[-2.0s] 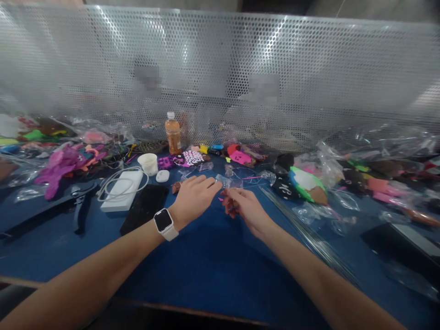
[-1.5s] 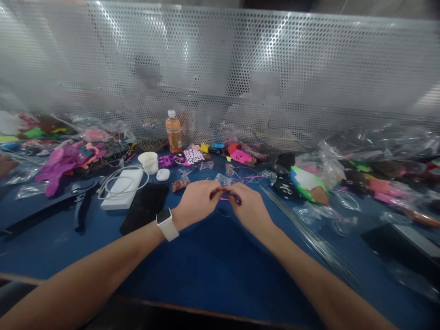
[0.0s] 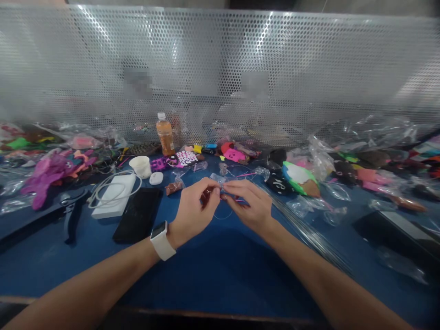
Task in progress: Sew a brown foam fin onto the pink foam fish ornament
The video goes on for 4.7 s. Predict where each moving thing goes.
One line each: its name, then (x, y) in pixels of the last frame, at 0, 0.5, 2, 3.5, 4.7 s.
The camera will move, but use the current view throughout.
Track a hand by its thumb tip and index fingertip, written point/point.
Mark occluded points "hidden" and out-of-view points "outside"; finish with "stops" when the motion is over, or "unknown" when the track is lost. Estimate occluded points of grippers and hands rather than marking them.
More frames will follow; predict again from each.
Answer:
left hand: (218, 188)/(221, 192) (217, 192)/(221, 195) (221, 196)/(219, 202) (219, 192)/(218, 195) (214, 189)/(217, 193)
right hand: (224, 196)/(222, 192) (221, 191)/(225, 194) (220, 187)/(226, 199) (222, 200)/(225, 206) (222, 184)/(220, 187)

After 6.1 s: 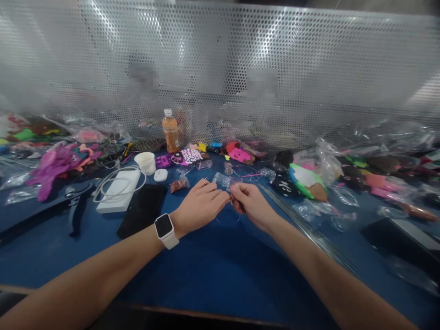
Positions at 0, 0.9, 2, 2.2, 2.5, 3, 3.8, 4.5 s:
small brown foam piece with clear thread: (234, 200) (227, 190) (228, 192) (227, 194) (230, 196) (231, 194) (233, 201) (225, 191)
pink plastic needle tool: hidden (226, 200) (233, 200) (234, 201) (238, 201) (228, 200) stops
left hand: (227, 200)/(223, 203) (222, 192)/(220, 196) (221, 191)/(218, 197) (221, 192)/(219, 197) (227, 197)/(223, 202) (225, 194)/(220, 201) (225, 194)/(223, 199) (220, 190)/(221, 195)
right hand: (228, 186)/(235, 202) (229, 192)/(221, 188) (230, 198)/(223, 187) (227, 199)/(223, 192) (225, 202)/(230, 204) (227, 187)/(233, 201) (227, 185)/(234, 200) (228, 191)/(222, 189)

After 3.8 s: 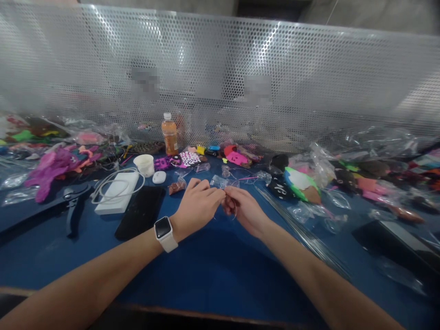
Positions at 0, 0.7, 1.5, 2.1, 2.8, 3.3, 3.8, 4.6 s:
small brown foam piece with clear thread: (229, 203) (222, 193) (222, 198) (221, 195) (227, 196) (229, 204) (222, 198) (228, 201)
pink plastic needle tool: (224, 202) (223, 202) (220, 200) (223, 198) (223, 201) (229, 202) stops
right hand: (224, 187)/(231, 202) (224, 193)/(218, 191) (222, 197)/(223, 186) (219, 195)/(220, 192) (223, 185)/(227, 201) (221, 189)/(229, 203) (226, 199)/(218, 198) (228, 205)/(224, 206)

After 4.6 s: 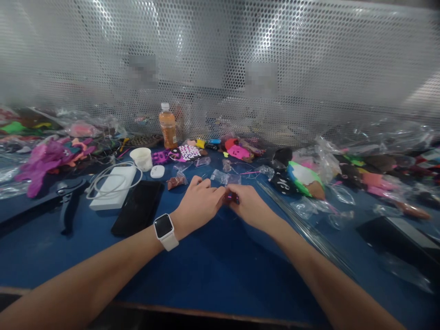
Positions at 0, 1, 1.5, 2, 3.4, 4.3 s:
small brown foam piece with clear thread: (230, 196) (231, 193) (231, 194) (234, 199) (224, 187) (224, 189)
pink plastic needle tool: (233, 199) hidden hidden hidden (228, 197) (230, 224)
left hand: (222, 195)/(218, 198) (225, 196)/(221, 201) (226, 199)/(221, 205) (227, 201)/(222, 207) (221, 188)/(219, 193) (221, 189)/(219, 194)
right hand: (229, 201)/(225, 202) (227, 186)/(230, 200) (223, 188)/(232, 203) (227, 185)/(231, 205) (228, 195)/(221, 176) (218, 200)/(220, 182)

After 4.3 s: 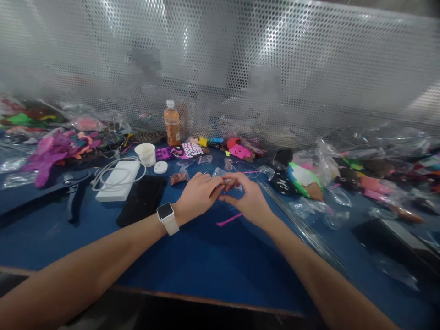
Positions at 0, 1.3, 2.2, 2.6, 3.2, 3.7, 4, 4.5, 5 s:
small brown foam piece with clear thread: (225, 186) (227, 185) (232, 194) (230, 191) (227, 188) (228, 188) (229, 190) stops
pink plastic needle tool: (230, 220) (234, 235) stops
left hand: (222, 186)/(220, 190) (226, 189)/(223, 196) (225, 195)/(220, 200) (223, 191)/(218, 197) (220, 188)/(215, 194) (218, 191)/(216, 196) (220, 190)/(216, 197) (224, 192)/(220, 194) (222, 193)/(219, 198)
right hand: (220, 196)/(222, 179) (229, 182)/(231, 192) (225, 184)/(233, 200) (225, 182)/(232, 194) (227, 188)/(222, 188) (228, 197)/(229, 182) (232, 198)/(229, 187) (230, 190)/(224, 181) (229, 194)/(223, 185)

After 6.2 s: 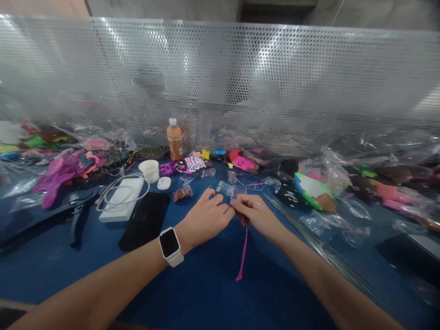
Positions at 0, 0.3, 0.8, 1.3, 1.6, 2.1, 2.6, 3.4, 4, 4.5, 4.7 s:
small brown foam piece with clear thread: (239, 213) (236, 206) (228, 203) (229, 200) (229, 197) (230, 198) (231, 200) (232, 201) (231, 203) (233, 205) (233, 201)
right hand: (228, 200)/(241, 214) (228, 198)/(240, 214) (231, 205)/(226, 203) (233, 202)/(220, 195) (232, 201)/(222, 198) (232, 201)/(234, 194) (232, 200)/(231, 194) (234, 202)/(227, 198) (238, 211)/(224, 200) (229, 208)/(227, 203) (232, 200)/(231, 197)

